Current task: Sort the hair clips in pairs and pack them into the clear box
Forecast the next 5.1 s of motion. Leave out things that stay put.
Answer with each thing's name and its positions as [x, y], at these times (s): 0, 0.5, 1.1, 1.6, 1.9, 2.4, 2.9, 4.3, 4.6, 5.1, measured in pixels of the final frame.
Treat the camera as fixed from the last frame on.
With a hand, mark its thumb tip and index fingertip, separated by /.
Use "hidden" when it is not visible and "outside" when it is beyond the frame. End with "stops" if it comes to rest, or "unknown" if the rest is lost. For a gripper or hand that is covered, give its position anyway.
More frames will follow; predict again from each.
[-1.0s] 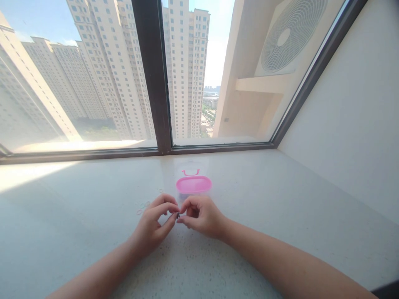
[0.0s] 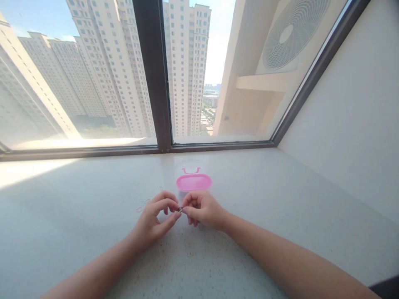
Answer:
pair of dark hair clips: [180, 209] [180, 210] [207, 175] [206, 177] stops
small pale hair clip: hidden hidden hidden hidden hidden hidden [146, 201] [181, 214] [185, 216] [185, 216]
left hand: [177, 211]/[180, 213] [177, 208]/[181, 211] [175, 208]/[180, 209] [176, 209]/[180, 211] [176, 210]/[180, 212] [162, 191]/[164, 193] [146, 195]/[145, 199] [178, 213]/[181, 218] [164, 200]/[165, 196] [162, 198]/[165, 190]
right hand: [181, 211]/[184, 210] [181, 213]/[183, 211] [210, 178]/[210, 179] [210, 180]/[209, 182] [209, 178]/[208, 182] [211, 175]/[210, 178] [193, 212]/[191, 216] [184, 219]/[183, 223] stops

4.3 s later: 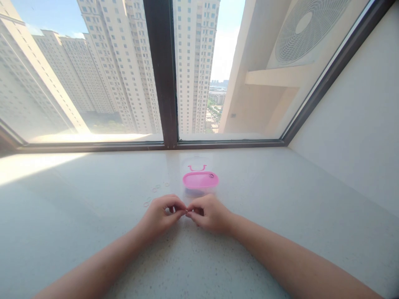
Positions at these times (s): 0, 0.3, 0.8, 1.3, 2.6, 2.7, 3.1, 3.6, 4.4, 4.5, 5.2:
small pale hair clip: [166, 185] [167, 187] [169, 190] [171, 194] [179, 207] stops
left hand: [184, 210]/[187, 215] [169, 196]/[171, 192] [167, 194]/[171, 186] [170, 193]/[172, 193] [180, 210]/[180, 213] [181, 209]/[180, 213] [181, 210]/[180, 212] [180, 211]/[179, 213] [180, 211]/[179, 212] stops

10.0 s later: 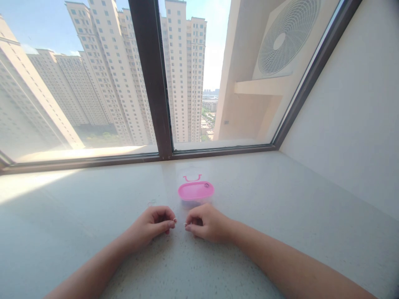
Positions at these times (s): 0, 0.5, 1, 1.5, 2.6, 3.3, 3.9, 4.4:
right hand: [188, 231]/[187, 233] [188, 230]/[187, 233] [187, 231]/[187, 232] [187, 230]/[188, 232] [189, 226]/[187, 229] [193, 223]/[188, 227] [194, 225]/[189, 227] [190, 225]/[191, 227]

